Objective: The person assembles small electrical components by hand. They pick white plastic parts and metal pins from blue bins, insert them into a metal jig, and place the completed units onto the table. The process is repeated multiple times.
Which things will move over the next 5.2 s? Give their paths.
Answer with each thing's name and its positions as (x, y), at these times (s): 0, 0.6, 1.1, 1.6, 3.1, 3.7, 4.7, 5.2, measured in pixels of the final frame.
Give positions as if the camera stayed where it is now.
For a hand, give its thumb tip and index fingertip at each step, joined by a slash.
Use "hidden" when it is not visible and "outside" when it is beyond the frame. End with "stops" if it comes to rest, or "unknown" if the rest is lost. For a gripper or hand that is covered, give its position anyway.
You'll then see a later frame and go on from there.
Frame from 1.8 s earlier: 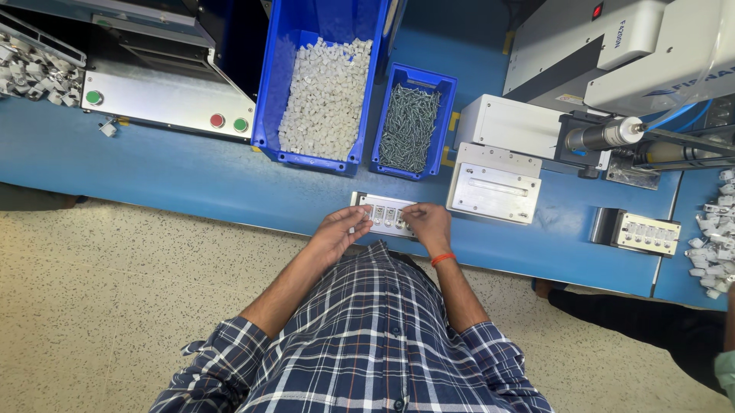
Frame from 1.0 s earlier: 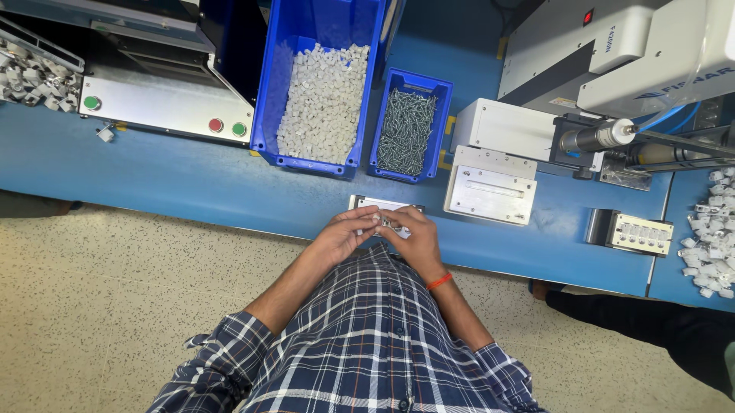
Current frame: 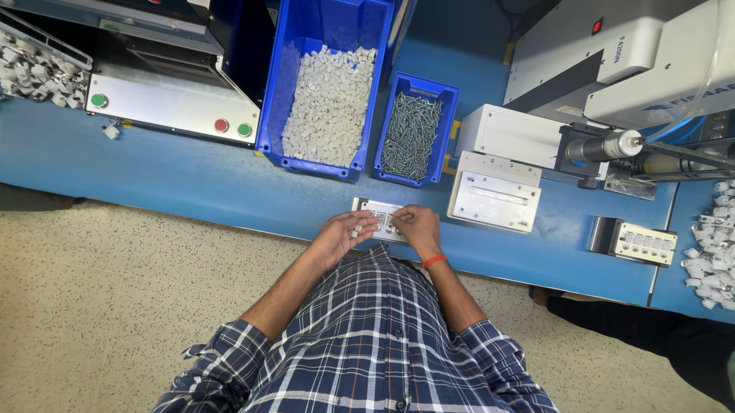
handful of small white plastic parts: (356, 231) (363, 230) (365, 232) (304, 151) hidden hidden hidden hidden
left hand: (356, 216)/(370, 213) (356, 209)/(376, 213) (365, 208)/(384, 211) (287, 134)/(301, 124) (330, 152)/(331, 146) (331, 129)/(323, 126) (361, 223)/(360, 208) (365, 225)/(364, 207)
right hand: (395, 221)/(396, 215) (387, 220)/(387, 207) (366, 224)/(371, 213) (403, 221)/(403, 211) (375, 217)/(381, 212) (399, 225)/(400, 221) (375, 218)/(375, 212) (371, 214)/(373, 211)

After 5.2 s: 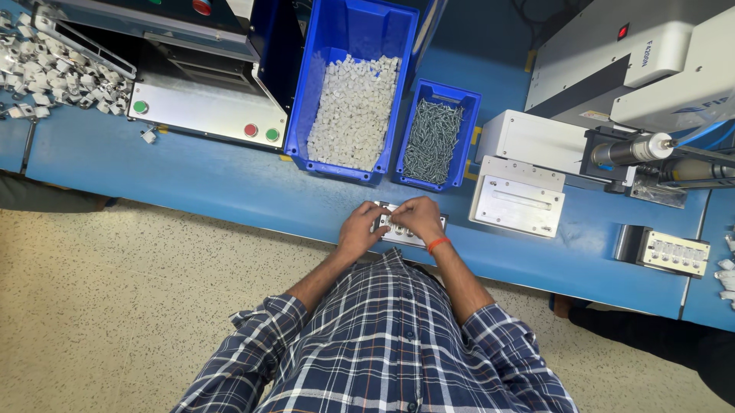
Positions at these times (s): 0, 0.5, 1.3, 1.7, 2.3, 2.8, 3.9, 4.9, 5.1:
metal five-slot jig plate: (407, 226) (407, 226) (407, 226) (407, 226) (407, 226) hidden hidden (479, 251) (544, 274)
bunch of assembled white components: (402, 227) (402, 227) (419, 229) (455, 240) (403, 226) (328, 206) hidden hidden hidden
left hand: (388, 230)/(388, 212) (389, 229)/(391, 213) (407, 214)/(403, 215) (416, 235)/(417, 221) (377, 210)/(392, 211) (340, 179)/(356, 170) outside/(48, 134) (408, 253)/(413, 197) (412, 244)/(416, 187)
right hand: (394, 219)/(396, 216) (399, 230)/(405, 215) (426, 237)/(431, 227) (462, 236)/(457, 224) (422, 225)/(431, 212) (337, 211)/(329, 190) (375, 223)/(372, 183) (477, 267)/(487, 229) (535, 285)/(547, 251)

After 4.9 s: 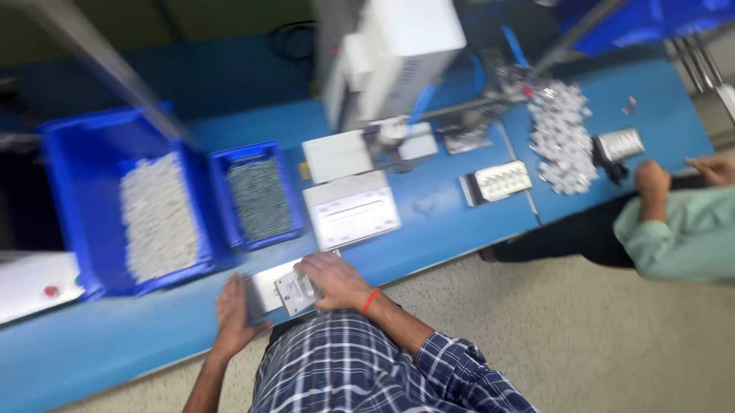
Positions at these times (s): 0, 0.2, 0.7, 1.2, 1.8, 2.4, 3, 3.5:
metal five-slot jig plate: (308, 287) (373, 260) (488, 187) (469, 195) stops
metal five-slot jig plate: (503, 181) (503, 181) (503, 181) (503, 181) (460, 157) (315, 220) (292, 225) (292, 232)
left hand: (271, 324)/(237, 277) (271, 313)/(234, 265) (249, 324)/(191, 280) (228, 342)/(160, 304) (226, 342)/(162, 303) (215, 355)/(154, 314) (212, 357)/(153, 317) (218, 357)/(152, 315)
right hand: (315, 301)/(300, 266) (374, 274)/(362, 243) (490, 195)/(477, 175) (457, 185)/(452, 148) (446, 173)/(437, 152) (326, 242)/(306, 204) (307, 253)/(279, 207) (346, 124)/(343, 106)

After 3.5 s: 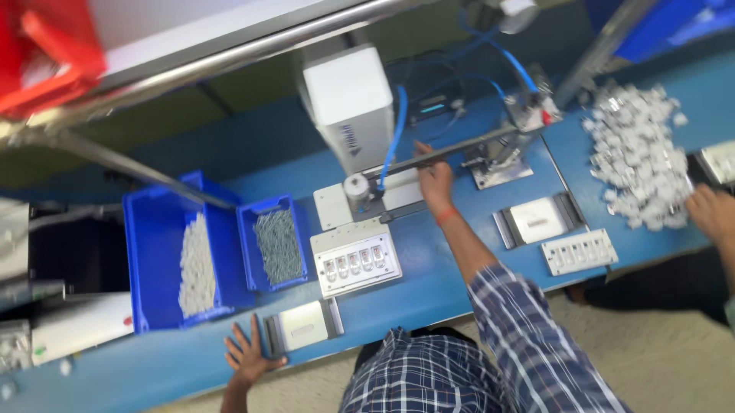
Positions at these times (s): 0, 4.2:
right hand: (419, 161)/(417, 143) (398, 212)/(404, 186)

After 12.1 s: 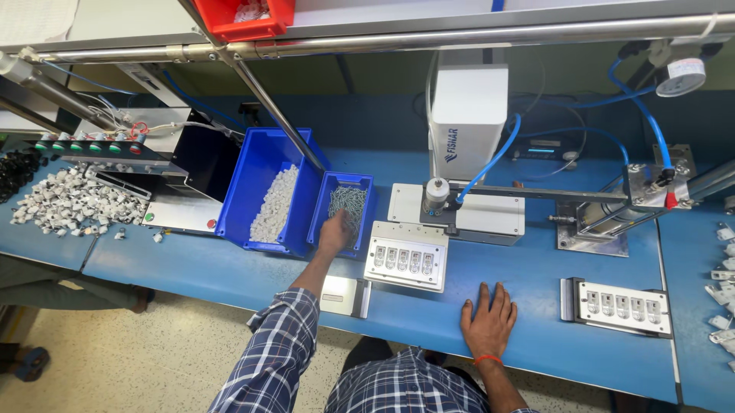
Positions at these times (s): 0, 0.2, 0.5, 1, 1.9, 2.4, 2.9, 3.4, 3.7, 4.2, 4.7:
handful of metal pins: hidden hidden (341, 223) (346, 226) (337, 279) (341, 281) (339, 288) (335, 290) stops
left hand: (353, 228)/(348, 214) (355, 231)/(350, 219) (350, 225)/(342, 217) (343, 215)/(344, 213) (345, 263)/(360, 257) (348, 271)/(367, 264) (345, 270)/(362, 268) (336, 269)/(351, 277) (335, 270)/(349, 277) (340, 271)/(362, 272) (340, 274)/(359, 271)
right hand: (470, 303)/(486, 285) (467, 303)/(484, 285) (464, 302)/(480, 284) (458, 299)/(475, 281) (359, 293)/(365, 281) (344, 281)/(348, 270) (398, 261)/(402, 258) (419, 257)/(422, 254) (417, 259)/(422, 256) (345, 280)/(348, 266) (340, 280)/(343, 274)

